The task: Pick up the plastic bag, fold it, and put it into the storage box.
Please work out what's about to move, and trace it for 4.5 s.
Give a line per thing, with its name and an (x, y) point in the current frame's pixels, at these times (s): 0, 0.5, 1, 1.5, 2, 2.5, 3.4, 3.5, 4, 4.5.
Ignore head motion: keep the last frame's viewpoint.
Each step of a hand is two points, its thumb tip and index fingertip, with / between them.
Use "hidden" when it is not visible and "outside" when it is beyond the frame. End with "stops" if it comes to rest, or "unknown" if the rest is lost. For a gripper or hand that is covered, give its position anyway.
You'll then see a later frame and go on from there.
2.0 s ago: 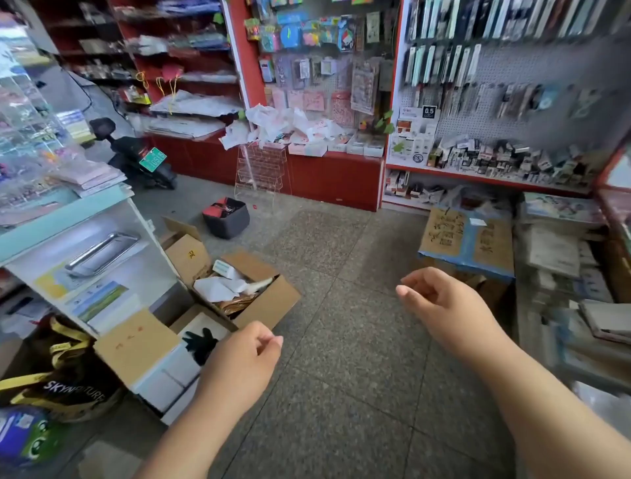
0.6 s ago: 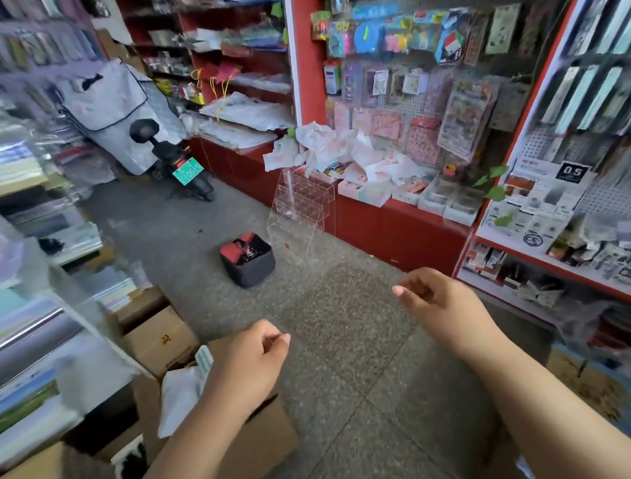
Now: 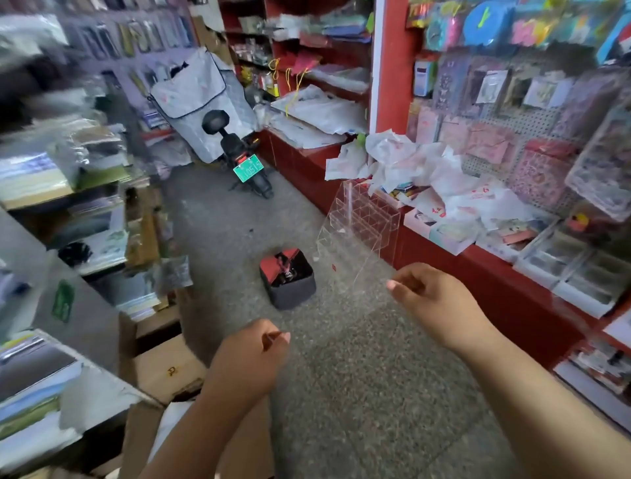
left hand: (288, 329)/(281, 344) (271, 243)/(269, 251) (256, 187)/(254, 192) (270, 144)/(268, 146) (291, 121)/(288, 124) (320, 108)/(317, 109) (345, 153)/(343, 154) (348, 160)/(346, 161) (352, 181)/(350, 181) (354, 178)/(353, 180)
right hand: (386, 283)/(393, 290) (335, 200)/(341, 207) (303, 156)/(307, 162) (300, 124)/(303, 129) (315, 106)/(317, 110) (344, 96)/(345, 100) (362, 143)/(364, 146) (364, 151)/(367, 154) (364, 179)/(369, 179) (363, 183)/(370, 181)

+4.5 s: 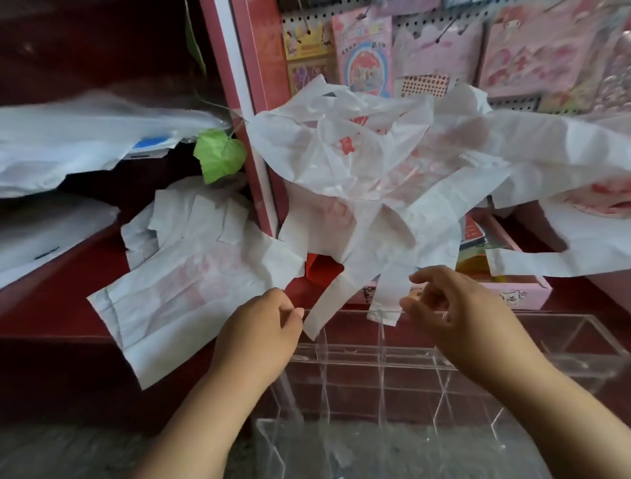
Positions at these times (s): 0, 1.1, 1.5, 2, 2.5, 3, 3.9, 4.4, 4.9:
white plastic bag with faint red print: (192, 296) (194, 295) (188, 296) (171, 328) (162, 330) (234, 370) (391, 364) (388, 349) (382, 346)
left hand: (300, 303)/(293, 312) (147, 360)/(143, 375) (143, 343)/(157, 343) (67, 333)/(118, 320) (17, 340)/(105, 302) (50, 375)/(135, 334) (214, 340)/(230, 329) (219, 323)/(237, 331) (214, 323)/(221, 326)
right hand: (399, 299)/(404, 274) (257, 390)/(273, 356) (177, 372)/(182, 353) (193, 327)/(178, 318) (313, 324)/(305, 334) (333, 391)/(269, 466) (598, 341)/(576, 329) outside/(607, 334) outside/(598, 332)

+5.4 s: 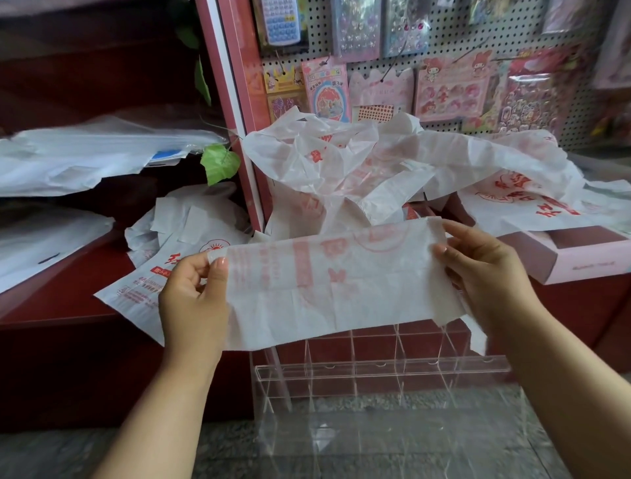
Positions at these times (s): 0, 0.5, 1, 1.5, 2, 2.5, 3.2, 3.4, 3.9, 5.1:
white plastic bag with faint red print: (333, 284) (332, 287) (328, 292) (321, 296) (326, 291) (344, 290) (337, 293) (346, 315) (349, 337) (353, 343)
left hand: (217, 256)/(220, 253) (225, 267)/(222, 263) (244, 302)/(246, 280) (229, 277)/(227, 278) (300, 191)/(296, 191) (349, 285)/(354, 280) (332, 289)/(335, 277) (339, 306)/(345, 301) (337, 294)/(354, 288) (321, 279)/(333, 276)
right hand: (434, 244)/(429, 218) (426, 254)/(417, 256) (405, 282)/(403, 252) (408, 280)/(407, 286) (359, 324)/(356, 313) (349, 301)/(341, 305) (345, 300)/(345, 313) (352, 294)/(346, 306) (358, 287)/(350, 293) (356, 295)/(356, 307)

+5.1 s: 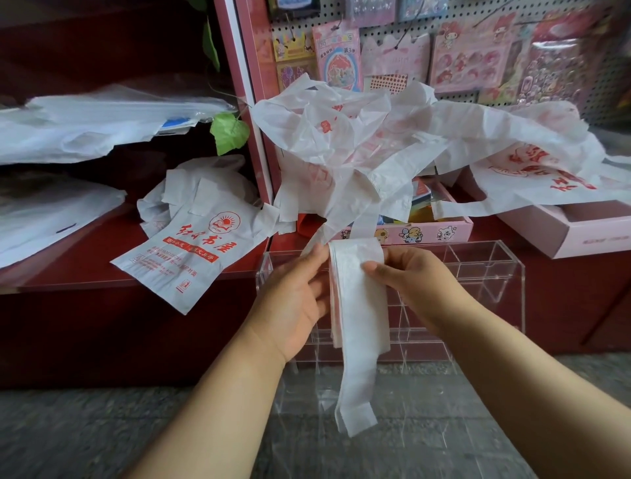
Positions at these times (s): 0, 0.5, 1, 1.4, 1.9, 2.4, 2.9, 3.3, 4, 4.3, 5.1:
white plastic bag with faint red print: (359, 306) (358, 303) (349, 281) (333, 267) (341, 275) (337, 277) (353, 274) (357, 256) (361, 275) (354, 286) (277, 230)
left hand: (330, 242)/(341, 243) (341, 280)/(346, 246) (347, 288)/(349, 278) (333, 272)/(333, 265) (339, 283)/(337, 274) (344, 279)/(336, 286) (347, 285)/(347, 286) (343, 281)/(354, 277) (353, 285)/(346, 305) (353, 282)/(325, 265) (273, 228)/(270, 227)
right hand: (363, 261)/(363, 273) (359, 259)/(366, 268) (365, 250)/(381, 242) (369, 255)/(339, 318) (352, 287)/(350, 297) (346, 299)/(355, 247) (356, 285)/(358, 295) (359, 274)/(358, 275) (374, 261)/(379, 265) (363, 274)/(367, 249) (287, 222)/(292, 226)

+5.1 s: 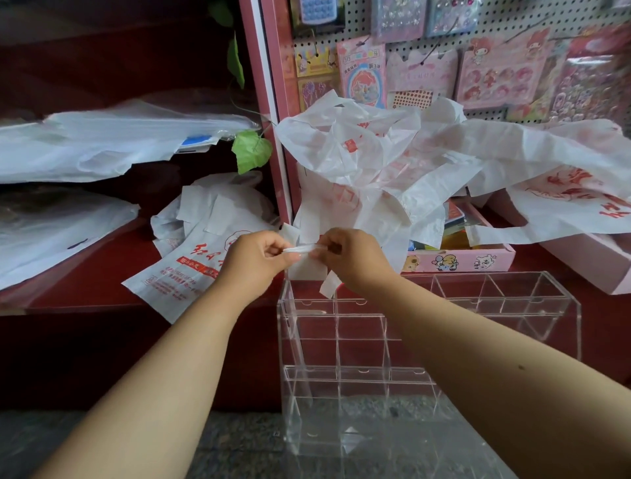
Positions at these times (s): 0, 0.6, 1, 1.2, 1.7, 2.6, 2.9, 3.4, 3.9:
white plastic bag with faint red print: (305, 259) (310, 308) (313, 310) stops
white plastic bag with bold red logo: (195, 267) (195, 267) (195, 267) (195, 267) (195, 267) (216, 271) (221, 295) (307, 336) (318, 342)
left hand: (298, 255)/(295, 254) (299, 284)/(296, 296) (298, 283)/(281, 306) (298, 281)/(285, 306) (272, 281)/(255, 279) (207, 296)/(182, 282) (207, 317)/(198, 288) (230, 320)/(244, 311) (254, 319)/(263, 308)
right hand: (313, 248)/(319, 252) (316, 290)/(321, 292) (318, 289)/(328, 296) (319, 279)/(337, 298) (318, 261)/(325, 286) (260, 288)/(252, 299) (247, 273)/(235, 276) (339, 390)/(325, 379) (379, 293)/(398, 293)

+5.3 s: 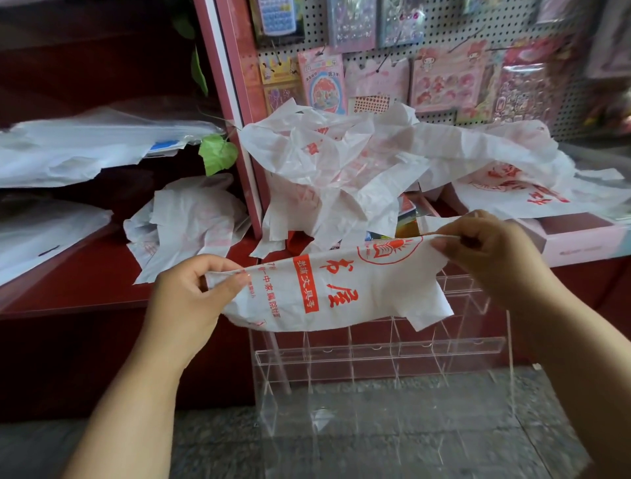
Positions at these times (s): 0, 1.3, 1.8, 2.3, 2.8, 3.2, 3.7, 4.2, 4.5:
white plastic bag with bold red logo: (335, 284) (328, 296) (323, 290) (316, 291) (348, 288) (355, 280) (349, 305) (347, 332) (352, 338)
left hand: (246, 273)/(247, 267) (240, 294)/(245, 282) (235, 291)/(235, 278) (241, 227)/(244, 224) (337, 187)/(318, 160) (356, 288)/(357, 280) (333, 286)/(346, 295) (329, 272)/(330, 294) (317, 279)/(332, 274)
right hand: (433, 237)/(431, 237) (396, 273)/(388, 264) (395, 284)/(387, 261) (380, 330)/(382, 332) (349, 298)/(340, 297) (357, 282)/(346, 283) (351, 281)/(346, 289) (350, 281)/(348, 290) (347, 291)/(353, 301)

